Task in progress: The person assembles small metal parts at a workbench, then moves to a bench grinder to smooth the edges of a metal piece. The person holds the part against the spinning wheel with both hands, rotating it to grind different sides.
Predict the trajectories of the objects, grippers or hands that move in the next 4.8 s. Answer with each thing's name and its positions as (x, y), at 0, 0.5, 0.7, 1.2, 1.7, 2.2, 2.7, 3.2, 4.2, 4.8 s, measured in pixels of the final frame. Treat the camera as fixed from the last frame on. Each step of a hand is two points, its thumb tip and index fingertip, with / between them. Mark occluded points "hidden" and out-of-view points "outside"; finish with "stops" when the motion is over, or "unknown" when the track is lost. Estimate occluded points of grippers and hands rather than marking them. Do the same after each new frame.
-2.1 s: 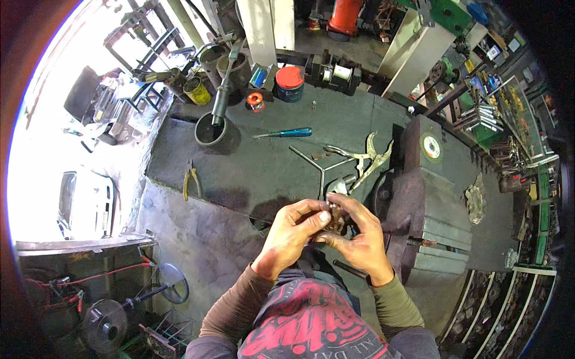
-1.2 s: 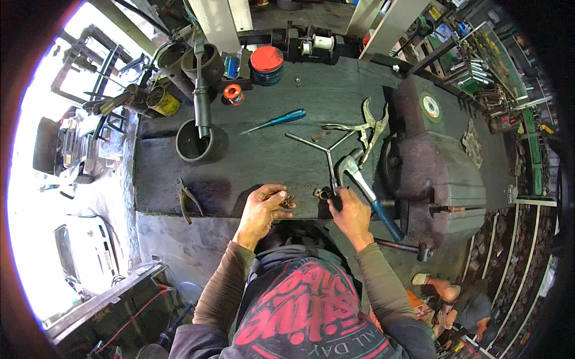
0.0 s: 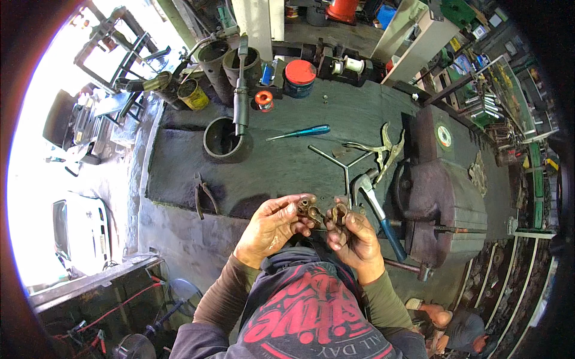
dark brass battery terminal clamp: (309, 212) (307, 213) (310, 214) (316, 217) (293, 200) stops
brass battery terminal clamp: (340, 214) (331, 215) (340, 213) (332, 223) (335, 224) (336, 215) (343, 217) (356, 229) (361, 235) (364, 243)
left hand: (291, 206)/(309, 197) (288, 203)/(308, 197) (290, 205)/(309, 196) (300, 214)/(314, 197) (292, 199)/(292, 192) (325, 210)/(331, 206) (324, 213)/(336, 202) (338, 229)/(344, 212) (352, 248)/(350, 222) (344, 231)/(354, 224)
right hand: (353, 215)/(334, 201) (344, 218)/(329, 206) (335, 225)/(337, 211) (320, 232)/(334, 215) (330, 230)/(340, 222) (329, 225)/(337, 213) (357, 209)/(361, 205) (364, 233)/(366, 213) (363, 234)/(365, 232) (364, 237)/(366, 229)

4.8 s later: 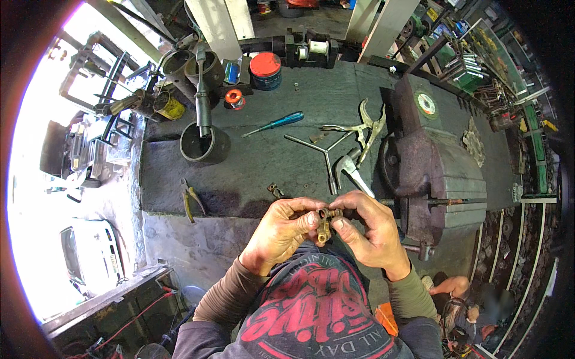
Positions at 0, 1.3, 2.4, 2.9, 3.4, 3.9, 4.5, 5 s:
brass battery terminal clamp: (323, 226) (338, 234) (337, 228) (328, 233) (326, 232) (325, 232) (321, 230) (322, 224)
small metal bolt: (335, 213) hidden hidden (341, 228) (336, 227) (336, 223) (331, 219) hidden
left hand: (312, 216)/(326, 208) (341, 228)/(344, 226) (335, 230)/(339, 222) (330, 222)/(336, 230) (327, 216)/(334, 226) (332, 226)/(335, 224) (324, 223)/(328, 216) (316, 215)/(331, 210)
right hand: (334, 220)/(338, 211) (343, 218)/(347, 222) (342, 227)/(342, 225) (339, 237)/(344, 224) (338, 229)/(341, 220) (338, 225)/(342, 225) (333, 222)/(337, 223) (355, 238)/(351, 235)

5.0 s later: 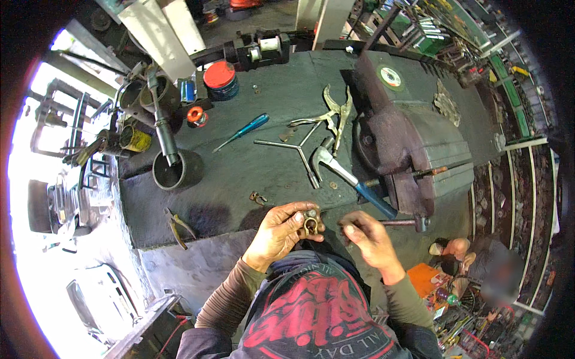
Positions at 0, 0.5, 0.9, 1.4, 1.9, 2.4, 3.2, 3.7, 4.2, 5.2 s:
brass battery terminal clamp: (311, 223) (322, 205) (368, 221) (401, 216) (392, 236) (328, 247) (246, 253) (224, 225) hidden hidden
Y-shaped socket wrench: (299, 147) (299, 147) (299, 147) (299, 147) (299, 147) (299, 147) (293, 137) (299, 215) (277, 234) (261, 215)
ratchet wrench with socket: hidden (459, 141) (415, 132) (476, 135) (420, 257) (340, 150) (342, 139) (343, 133) stops
left hand: (303, 216)/(317, 207) (312, 186)/(324, 198) (358, 205)/(370, 213) (396, 191)/(405, 202) (395, 210)/(397, 231) (282, 250)/(287, 256) (229, 239)/(251, 244) (210, 209)/(225, 217) (210, 206)/(217, 216) (213, 186)/(225, 197)
right hand: (347, 229)/(343, 226) (491, 180)/(485, 178) (421, 139)/(422, 134) (485, 132)/(475, 123) (427, 268)/(414, 249) (336, 152)/(344, 144) (285, 134)/(287, 124) (283, 225)/(270, 212) (265, 237)/(249, 225) (257, 226)/(226, 228)

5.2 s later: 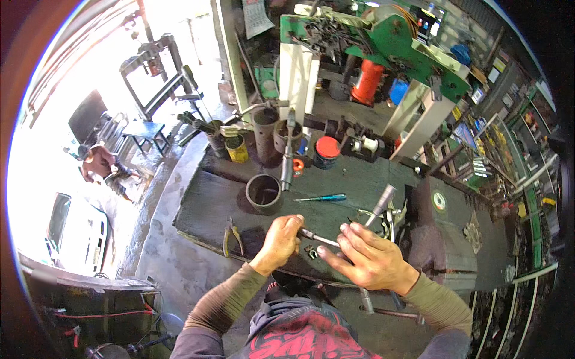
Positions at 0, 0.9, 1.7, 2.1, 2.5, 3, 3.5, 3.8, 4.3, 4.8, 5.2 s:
Y-shaped socket wrench: (354, 247) (382, 255) (368, 280) (389, 270) (384, 261) (352, 277) (359, 279) (377, 271) (362, 272) (345, 256) (346, 255)
left hand: (302, 221)/(305, 233) (322, 241)/(334, 249) (332, 219)/(332, 222) (330, 164)/(335, 190) (338, 196)/(333, 219) (338, 222)/(336, 224) (319, 252)/(316, 260) (317, 228)/(315, 240) (332, 223)/(326, 232) (326, 224)/(324, 226) (317, 227)/(316, 234)
right hand: (345, 253)/(325, 246) (346, 276)/(349, 242) (364, 271)/(339, 258) (374, 275)/(379, 250) (374, 265)/(367, 238) (356, 268)/(336, 265) (353, 281)/(347, 264) (368, 264)/(357, 264) (360, 265)/(343, 264) (354, 267)/(347, 252) (349, 257)/(345, 249)

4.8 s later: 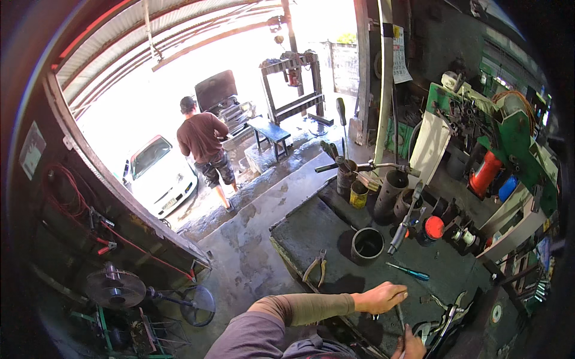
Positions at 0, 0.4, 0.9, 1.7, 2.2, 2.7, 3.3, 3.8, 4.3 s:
brass battery terminal clamp: hidden hidden hidden hidden hidden hidden (393, 338) (382, 355) outside
Y-shaped socket wrench: (403, 328) (404, 327) (396, 326) (430, 313) (445, 321) stops
left hand: (405, 295)/(402, 295) (396, 293)/(390, 299) (396, 290)/(391, 292) (382, 296)/(374, 305) (405, 309)/(405, 314) (404, 325)/(401, 329) (402, 331)/(396, 339) (390, 352)/(382, 357) (401, 357)/outside
right hand: (403, 340)/(406, 325) (405, 331)/(406, 322) (405, 329)/(404, 339) (430, 318)/(432, 311) (408, 320)/(410, 318) (403, 332)/(408, 327) (394, 345)/(402, 337) outside outside

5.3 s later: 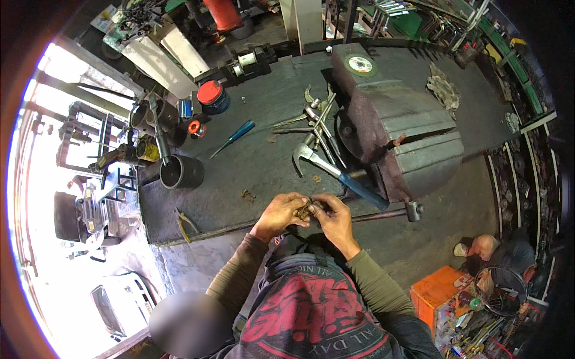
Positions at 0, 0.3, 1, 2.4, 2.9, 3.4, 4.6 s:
brass battery terminal clamp: (305, 212) (302, 210) (307, 160) (286, 183) (286, 183) (286, 183) (157, 190)
steel vise handle: (378, 215) (378, 215) (378, 216) hidden (389, 211) stops
left hand: (304, 199)/(310, 202) (301, 199)/(306, 202) (317, 166)/(311, 147) (256, 182)/(258, 180) (278, 184)/(275, 179) (232, 221)/(239, 221) (127, 252)/(130, 247)
right hand: (310, 211)/(313, 202) (317, 211)/(314, 203) (346, 219)/(347, 222) (318, 179)/(323, 175) (321, 181)/(327, 180) (233, 239)/(230, 231) (154, 196)/(154, 189)

